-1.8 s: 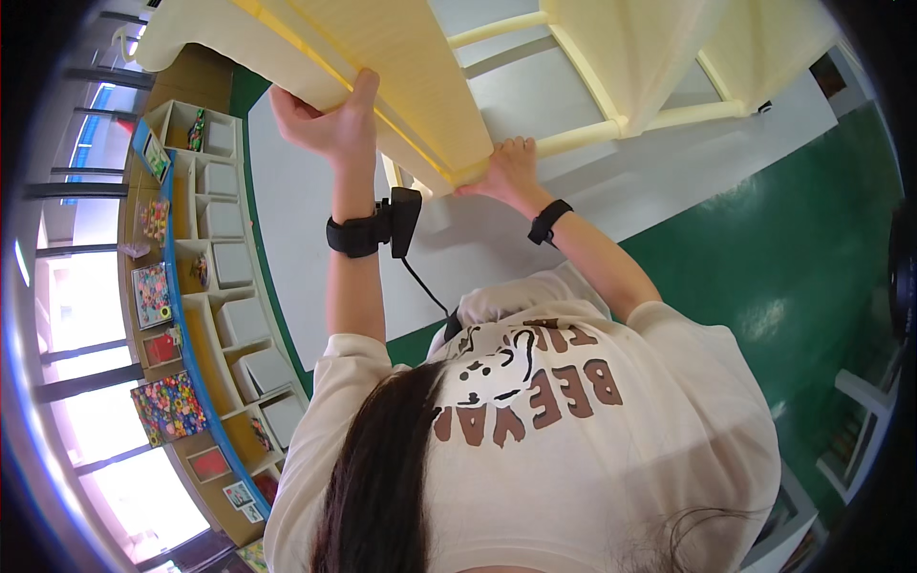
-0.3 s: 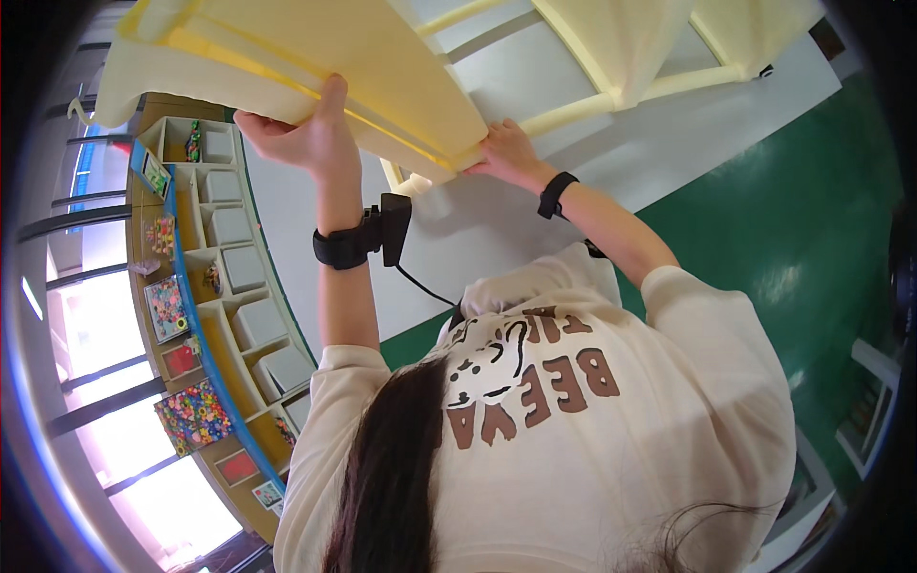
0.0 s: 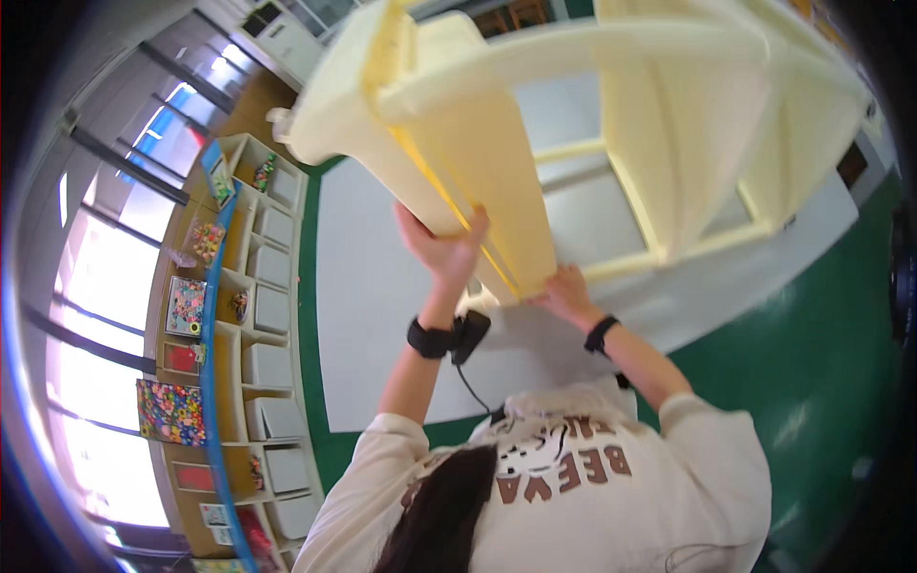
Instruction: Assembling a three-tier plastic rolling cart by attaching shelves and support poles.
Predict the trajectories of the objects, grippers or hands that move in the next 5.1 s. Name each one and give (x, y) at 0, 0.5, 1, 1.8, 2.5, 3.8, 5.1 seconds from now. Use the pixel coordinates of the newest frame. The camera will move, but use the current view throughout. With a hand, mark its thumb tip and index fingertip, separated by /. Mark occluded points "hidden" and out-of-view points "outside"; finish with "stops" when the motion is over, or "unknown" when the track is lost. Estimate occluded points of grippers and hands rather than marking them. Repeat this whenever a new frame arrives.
cream plastic three-tier cart: (602, 136) (606, 116) (608, 130) (587, 125) (587, 129) (590, 146) (617, 125)
left hand: (481, 199)/(426, 181) (489, 201)/(444, 181) (485, 208)/(434, 179) (487, 209)/(430, 169) (487, 208)/(442, 174) (495, 205)/(422, 157) (406, 209)/(380, 172)
right hand: (532, 295)/(535, 267) (583, 248)/(595, 231) (466, 97)/(369, 84) (460, 93)/(377, 83) (450, 92)/(403, 69) (482, 51)/(510, 41) (519, 280)/(555, 217)

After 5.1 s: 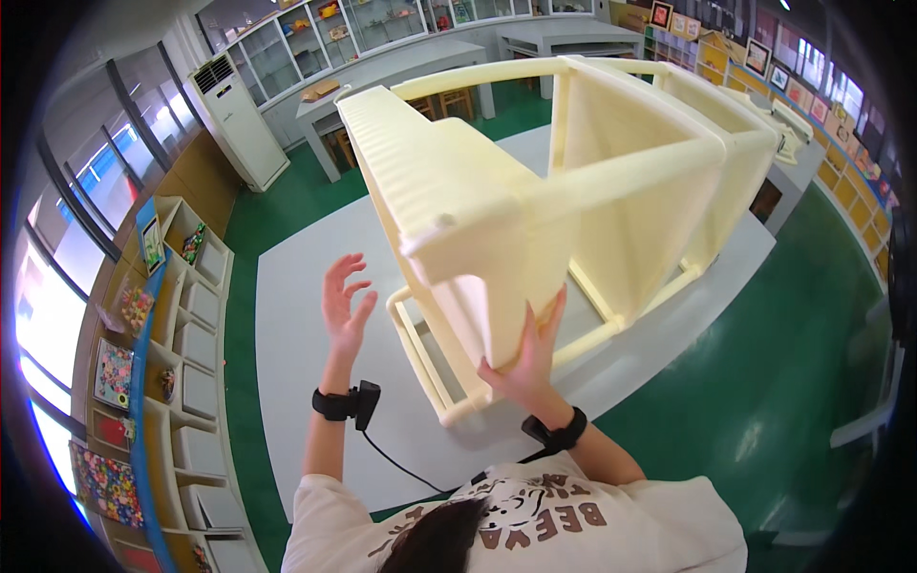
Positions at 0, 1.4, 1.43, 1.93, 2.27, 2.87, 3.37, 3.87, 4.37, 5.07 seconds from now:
cream plastic three-tier cart: (573, 208) (557, 211) (554, 210) (534, 251) (516, 265) (517, 266) (514, 268) (565, 253) (589, 229) (532, 208)
left hand: (374, 290)/(349, 250) (355, 136)/(353, 124) (355, 136)/(352, 125) (340, 149)/(335, 141) (325, 156)/(320, 147) (313, 164)/(307, 153) (330, 186)/(329, 173) (402, 205)/(405, 195) (408, 191)/(417, 187) (377, 211)/(390, 205)
right hand: (487, 354)/(522, 292) (460, 88)/(430, 75) (459, 93)/(433, 80) (420, 117)/(417, 104) (411, 115)/(408, 105) (399, 102)/(394, 92) (389, 43)/(391, 27) (755, 78)/(760, 65) (672, 266)/(710, 249) (655, 220)/(667, 210)

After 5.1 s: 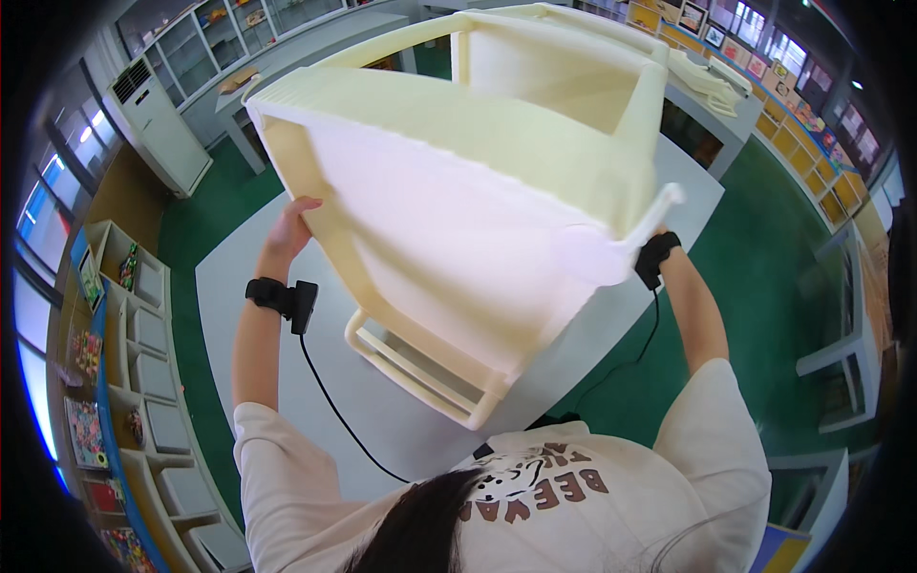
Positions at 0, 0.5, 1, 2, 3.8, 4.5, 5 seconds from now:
cream plastic three-tier cart: (480, 172) (522, 160) (549, 156) (561, 149) (442, 196) (418, 210) (418, 208)
left hand: (313, 196)/(325, 187) (365, 215)/(379, 186) (336, 202)/(374, 172) (452, 131)/(437, 109) (328, 228)/(312, 214) (327, 247)/(308, 238) (336, 237)/(319, 230)
right hand: (608, 174)/(617, 163) (671, 139)/(684, 129) (702, 269)/(720, 227) (663, 303)/(665, 305) (616, 110)/(613, 126) (604, 269)/(600, 247) (562, 319)/(597, 280)

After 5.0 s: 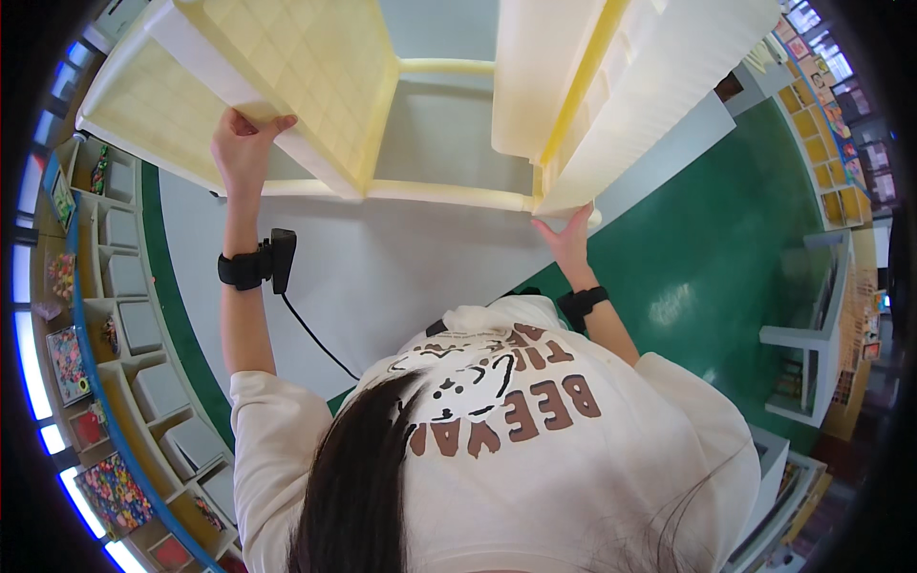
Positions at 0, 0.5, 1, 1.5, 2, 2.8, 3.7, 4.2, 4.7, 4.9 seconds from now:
cream plastic three-tier cart: (387, 79) (385, 83) (373, 98) (374, 98) (368, 104) stops
right hand: (534, 219)/(580, 186) (515, 207)/(582, 189) (518, 200)/(586, 186) (526, 185)/(592, 185) (529, 197)/(593, 186) (539, 200)/(596, 189) (536, 175)/(596, 187) (531, 196)/(599, 189) (532, 187)/(601, 192) (532, 186)/(601, 191)

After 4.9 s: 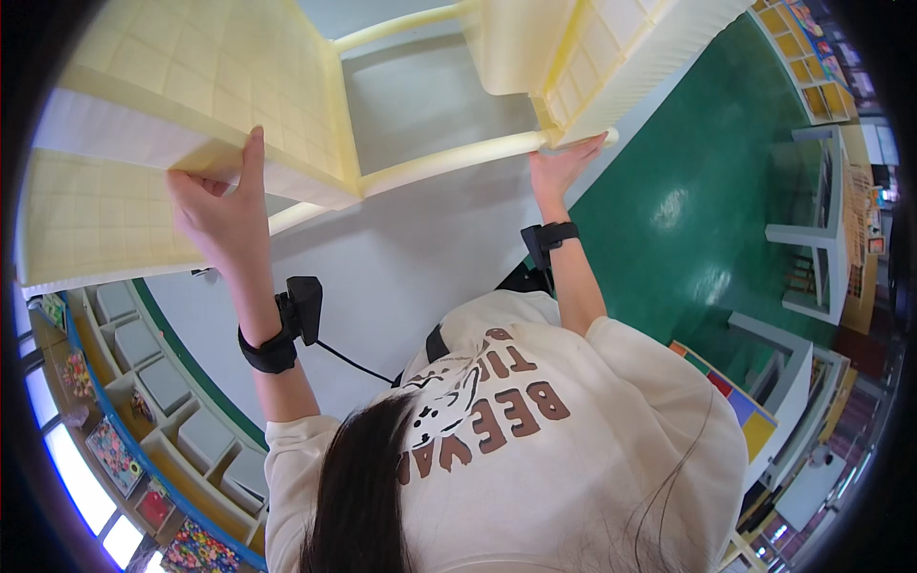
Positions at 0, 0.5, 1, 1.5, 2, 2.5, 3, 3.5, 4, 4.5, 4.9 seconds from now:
cream plastic three-tier cart: (330, 93) (332, 91) (331, 97) (333, 87) (330, 90) (331, 85) (335, 86) (334, 74) (332, 89) (344, 73) (346, 82)
left hand: (260, 127)/(216, 153) (256, 119)/(200, 152) (254, 123)/(204, 156) (257, 115)/(209, 151) (252, 136)/(199, 168) (472, 160)/(466, 127) (475, 156)/(470, 152) (488, 165)/(482, 159) (317, 218)/(321, 219) (243, 171)/(266, 136) (245, 176)/(261, 142)
right hand: (530, 134)/(605, 128) (529, 135)/(607, 128) (538, 137)/(571, 124) (510, 126)/(560, 125) (598, 135)/(549, 113) (577, 104)/(543, 107) (566, 110)/(541, 118) (576, 120)/(546, 124) (573, 117)/(555, 118) (574, 114)/(563, 112) (579, 120)/(565, 117)

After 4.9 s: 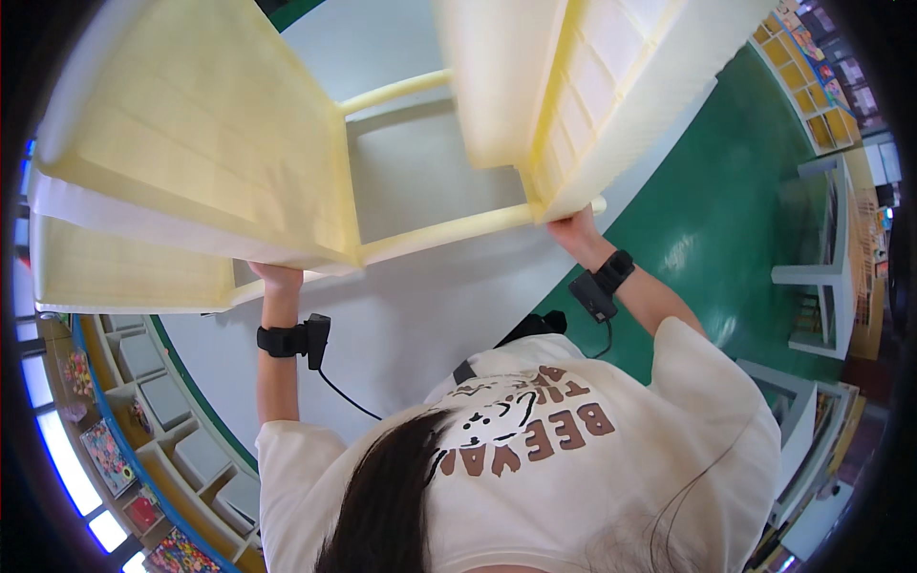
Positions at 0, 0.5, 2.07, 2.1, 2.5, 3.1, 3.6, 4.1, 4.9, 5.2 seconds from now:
cream plastic three-tier cart: (337, 143) (328, 101) (306, 21) (311, 11) outside (332, 16) (349, 114) (330, 136) (338, 115) (337, 96)
left hand: (242, 230)/(259, 196) (255, 230)/(266, 200) (62, 235)/(87, 209) (60, 232)/(87, 205) (51, 243)/(75, 212) (53, 235)/(82, 205) (162, 222)/(173, 191) (258, 238)/(272, 210) unknown
right hand: (570, 176)/(558, 173) (561, 170)/(544, 163) (844, 67)/outside unknown

